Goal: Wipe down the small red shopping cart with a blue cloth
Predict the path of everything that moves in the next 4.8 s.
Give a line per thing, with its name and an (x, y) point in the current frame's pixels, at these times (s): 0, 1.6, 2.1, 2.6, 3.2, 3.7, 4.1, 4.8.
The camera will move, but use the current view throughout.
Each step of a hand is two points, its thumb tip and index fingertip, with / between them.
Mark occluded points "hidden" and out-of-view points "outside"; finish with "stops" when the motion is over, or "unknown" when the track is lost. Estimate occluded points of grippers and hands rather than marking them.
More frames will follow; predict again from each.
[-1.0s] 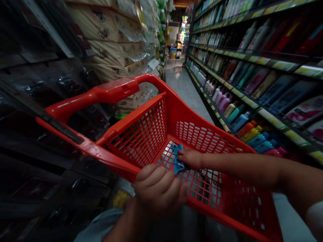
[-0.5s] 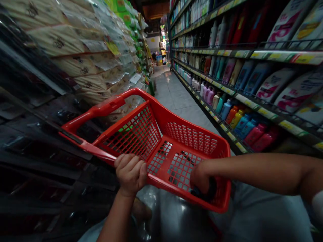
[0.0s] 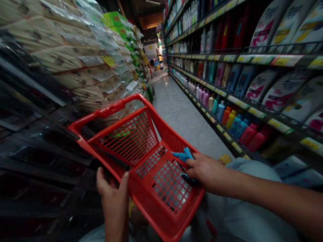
small red shopping cart: (146, 165) (140, 160) (151, 152) (150, 146) (151, 147) (149, 154) (151, 152) (161, 148)
blue cloth: (186, 161) (184, 178) (180, 167) (178, 160) (180, 174) (187, 194) (184, 171) (201, 176)
left hand: (127, 175)/(103, 167) (178, 175)/(174, 183) (174, 146)/(168, 143) (173, 148)/(167, 144) (175, 147)/(170, 143) (178, 149)/(172, 143) (179, 153)/(174, 143) (189, 149)/(189, 140)
right hand: (193, 180)/(192, 182) (183, 171)/(179, 169) unknown

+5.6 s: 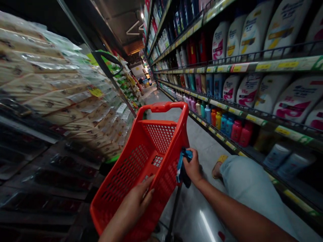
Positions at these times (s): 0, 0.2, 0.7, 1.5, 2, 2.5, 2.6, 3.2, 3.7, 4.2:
small red shopping cart: (146, 165) (148, 163) (144, 162) (145, 161) (136, 171) (132, 194) (126, 204) (131, 218) (135, 213) (138, 192)
blue cloth: (183, 165) (189, 164) (189, 175) (201, 136) (195, 147) (172, 164) (172, 181) (144, 210) (182, 172) (200, 157)
left hand: (151, 189)/(155, 177) (158, 178)/(157, 168) (169, 157)/(163, 150) (144, 170)/(150, 173) (140, 195)/(146, 185) unknown
right hand: (185, 156)/(187, 149) (190, 151)/(192, 145) (192, 157)/(194, 153) (188, 116)/(185, 109) (179, 130)/(173, 127) (166, 157)/(158, 153) (163, 174)/(152, 171) (151, 207)/(136, 214) (177, 171)/(164, 171) (193, 142)/(188, 136)

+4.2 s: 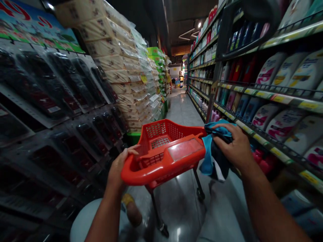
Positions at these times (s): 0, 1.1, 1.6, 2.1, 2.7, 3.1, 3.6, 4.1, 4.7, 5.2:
small red shopping cart: (164, 149) (161, 142) (159, 141) (162, 137) (152, 137) (154, 138) (157, 140) (157, 139) (163, 141) (168, 141)
blue cloth: (215, 148) (182, 174) (172, 144) (166, 159) (164, 182) (173, 157) (191, 154) (173, 166) (214, 159) (214, 163)
left hand: (123, 152)/(135, 160) (174, 168)/(177, 163) (156, 165)/(154, 164) (167, 153)/(170, 147) (159, 141)/(152, 147) (160, 143)/(152, 150) (160, 143)/(153, 149) (158, 144)/(152, 150) (157, 144)/(149, 150) (207, 170)/(200, 173)
right hand: (213, 136)/(211, 131) (188, 165)/(191, 157) (174, 153)/(173, 145) (167, 163)/(167, 154) (165, 172)/(167, 167) (176, 152)/(178, 147) (195, 150)/(198, 146) (182, 160)/(185, 156) (214, 143)/(214, 142) (215, 152)/(215, 148)

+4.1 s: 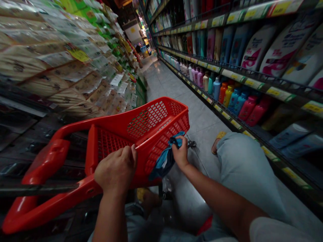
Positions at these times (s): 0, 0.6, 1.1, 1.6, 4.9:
small red shopping cart: (129, 143) (140, 139) (147, 137) (142, 145) hidden
blue cloth: (167, 158) (208, 131) (211, 138) (201, 167) (185, 164)
left hand: (133, 148)/(129, 159) (131, 149)/(126, 160) (205, 153)/(198, 157) (196, 158)/(190, 166) unknown
right hand: (174, 146)/(176, 140) (204, 113)/(203, 110) (208, 125)/(207, 120) (199, 155)/(199, 153) (183, 160)/(184, 152)

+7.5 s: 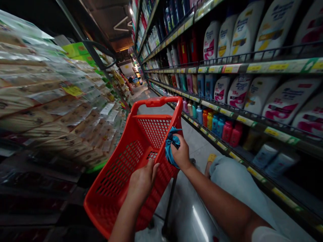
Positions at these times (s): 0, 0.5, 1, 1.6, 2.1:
small red shopping cart: (140, 160) (142, 161) (143, 162) (139, 163) (129, 167)
blue cloth: (172, 145) (179, 139) (181, 140) (185, 142) (186, 170)
left hand: (157, 165)/(153, 167) (156, 172)/(153, 173) (152, 176)/(149, 179) (141, 184)/(140, 184) (162, 161)/(159, 154)
right hand: (174, 145)/(174, 138) (182, 131)/(184, 123) unknown

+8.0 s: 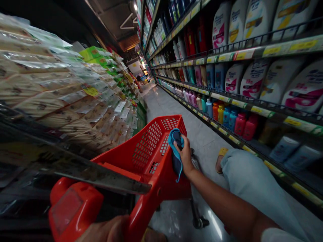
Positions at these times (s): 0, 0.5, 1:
blue cloth: (176, 151) (176, 175) (177, 158)
right hand: (174, 145)/(178, 137) (173, 170)/(172, 159) (181, 143)/(183, 138)

